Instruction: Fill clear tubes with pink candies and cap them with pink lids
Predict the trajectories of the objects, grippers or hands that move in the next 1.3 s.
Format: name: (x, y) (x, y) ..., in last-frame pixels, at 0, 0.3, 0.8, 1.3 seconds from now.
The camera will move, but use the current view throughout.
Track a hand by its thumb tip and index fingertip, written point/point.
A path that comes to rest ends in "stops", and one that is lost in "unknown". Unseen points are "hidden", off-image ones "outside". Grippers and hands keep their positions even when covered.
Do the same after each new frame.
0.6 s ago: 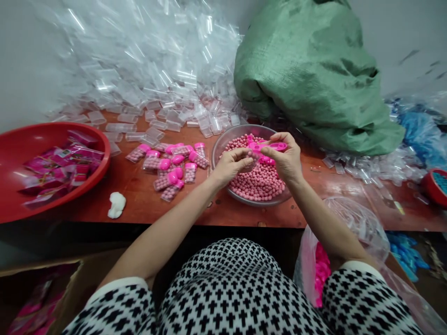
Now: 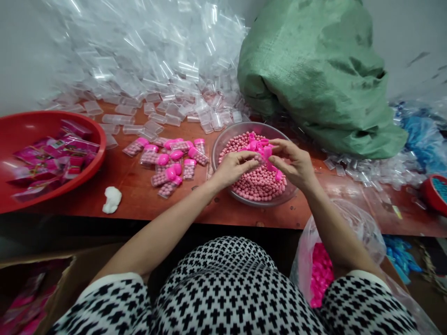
right hand: (269, 158)/(264, 144) (266, 166)/(260, 158) (263, 165)/(258, 153) (272, 160)/(255, 166)

